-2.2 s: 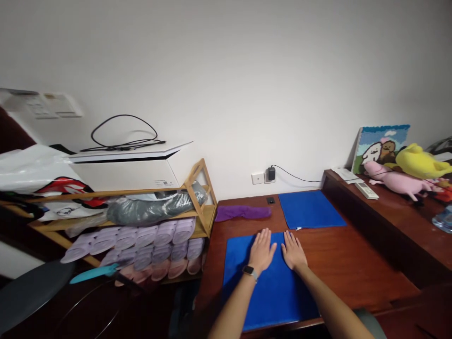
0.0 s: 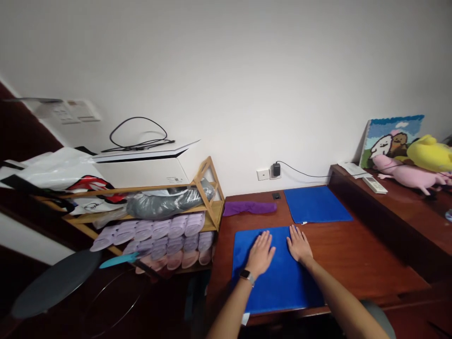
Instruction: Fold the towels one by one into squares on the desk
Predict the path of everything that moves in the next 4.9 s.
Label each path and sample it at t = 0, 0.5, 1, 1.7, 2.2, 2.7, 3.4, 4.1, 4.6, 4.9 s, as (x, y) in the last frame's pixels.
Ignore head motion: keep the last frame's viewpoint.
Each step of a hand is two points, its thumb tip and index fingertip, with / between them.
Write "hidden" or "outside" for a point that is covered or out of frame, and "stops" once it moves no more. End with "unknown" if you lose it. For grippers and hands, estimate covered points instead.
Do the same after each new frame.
left hand: (273, 249)/(272, 233) (287, 258)/(285, 243) (288, 257)/(286, 241) (250, 253)/(246, 237) (246, 254)/(241, 239) (302, 254)/(299, 240) (246, 252)/(240, 238) (300, 271)/(296, 251) (247, 268)/(241, 252) (247, 270)/(242, 252)
right hand: (288, 237)/(291, 227) (289, 252)/(290, 239) (292, 253)/(295, 240) (292, 253)/(294, 240) (294, 254)/(296, 240) (296, 256)/(295, 241) (295, 254)/(298, 241) (298, 270)/(297, 253) (297, 268)/(299, 252) (298, 272)/(300, 255)

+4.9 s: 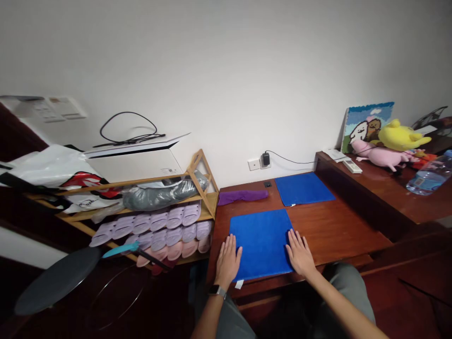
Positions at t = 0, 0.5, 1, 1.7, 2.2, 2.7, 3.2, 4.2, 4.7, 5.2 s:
left hand: (241, 247)/(236, 233) (292, 249)/(288, 234) (238, 250)/(231, 238) (237, 251)/(232, 238) (288, 247)/(284, 232) (239, 247)/(232, 236) (239, 248)/(233, 235) (275, 227)/(273, 216) (237, 224)/(232, 215) (236, 225)/(231, 216)
right hand: (286, 245)/(288, 232) (288, 250)/(286, 235) (286, 248)/(287, 234) (284, 245)/(285, 232) (285, 246)/(284, 233) (284, 244)/(285, 232) (283, 240)/(284, 228) (281, 228)/(281, 218) (281, 228)/(282, 218) (276, 217)/(278, 209)

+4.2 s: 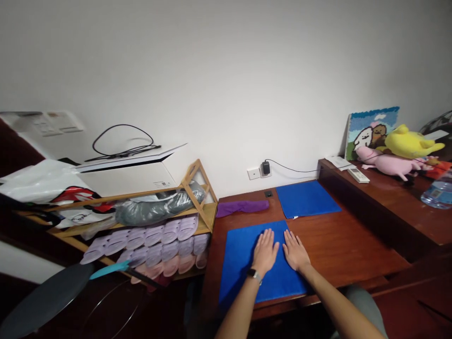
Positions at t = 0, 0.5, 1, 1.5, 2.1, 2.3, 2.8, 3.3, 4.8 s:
left hand: (276, 245)/(274, 232) (236, 240)/(231, 230) (235, 241)/(230, 231) (234, 240)/(229, 231) (259, 235)/(255, 224) (233, 239)/(227, 230) (232, 239)/(226, 230) (244, 241)/(243, 229) (250, 270)/(248, 253)
right hand: (283, 245)/(284, 233) (283, 245)/(285, 233) (278, 232)/(280, 222) (278, 232)/(281, 222) (278, 232)/(281, 222) (279, 232)/(281, 222) (285, 241)/(288, 230) (285, 257)/(287, 243) (291, 272)/(291, 255)

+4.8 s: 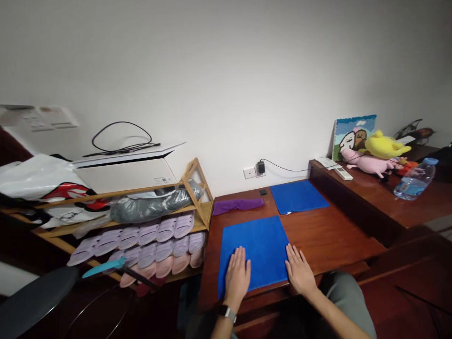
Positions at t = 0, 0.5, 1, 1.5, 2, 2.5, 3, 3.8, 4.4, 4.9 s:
blue towel with white tag: (254, 252) (254, 252) (254, 252) (257, 259) (273, 266) (303, 263) (318, 249) (299, 177) (299, 197) (299, 197)
left hand: (248, 260)/(246, 245) (253, 272)/(248, 255) (227, 287)/(231, 274) (218, 315)/(228, 303) (221, 275)/(220, 267) (240, 246)/(246, 251) (246, 234)/(256, 242) (276, 186)/(278, 183) (253, 230)/(255, 226) (227, 238)/(229, 233)
right hand: (285, 260)/(286, 246) (286, 261)/(286, 246) (287, 262)/(285, 247) (303, 284)/(292, 277) (333, 247)/(324, 239) (365, 234)/(354, 225) (395, 224)/(383, 215) (332, 176)/(329, 175) (319, 218)/(316, 215) (248, 216)/(245, 211)

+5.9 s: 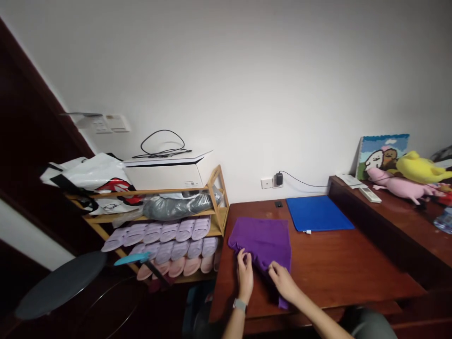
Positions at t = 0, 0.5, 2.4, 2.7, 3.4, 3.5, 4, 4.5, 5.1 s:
purple towel: (263, 248) (261, 265) (330, 296) (311, 299) (292, 269) (293, 271) (287, 270) stops
left hand: (247, 254)/(245, 248) (236, 268)/(224, 259) (204, 301)/(187, 305) (197, 264)/(188, 266) (242, 263)/(240, 251) (241, 265)/(238, 252) (239, 256)/(238, 248) (245, 248)/(243, 237) (246, 242)/(243, 233)
right hand: (267, 268)/(269, 274) (268, 268)/(273, 264) unknown

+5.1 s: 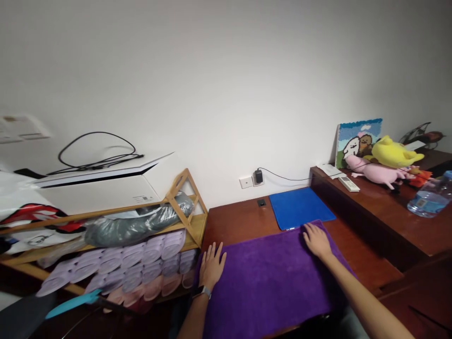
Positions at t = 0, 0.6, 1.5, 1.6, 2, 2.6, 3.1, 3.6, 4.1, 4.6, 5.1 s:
left hand: (226, 254)/(223, 243) (218, 260)/(215, 248) (231, 257)/(230, 245) (228, 259)/(226, 247) (224, 259)/(222, 247) (245, 252)/(244, 240) (220, 259)/(217, 248) (244, 253)/(243, 242) (224, 255)/(220, 244) (224, 253)/(221, 242) (308, 272)/(307, 263)
right hand: (302, 233)/(302, 225) (314, 238)/(315, 228) (271, 248)/(270, 236) (278, 248)/(277, 236) (321, 238)/(323, 228) (282, 242)/(280, 229) (322, 236)/(324, 227) (289, 239)/(287, 228) (317, 236)/(319, 226) (320, 227)/(320, 223) (323, 221)/(325, 222)

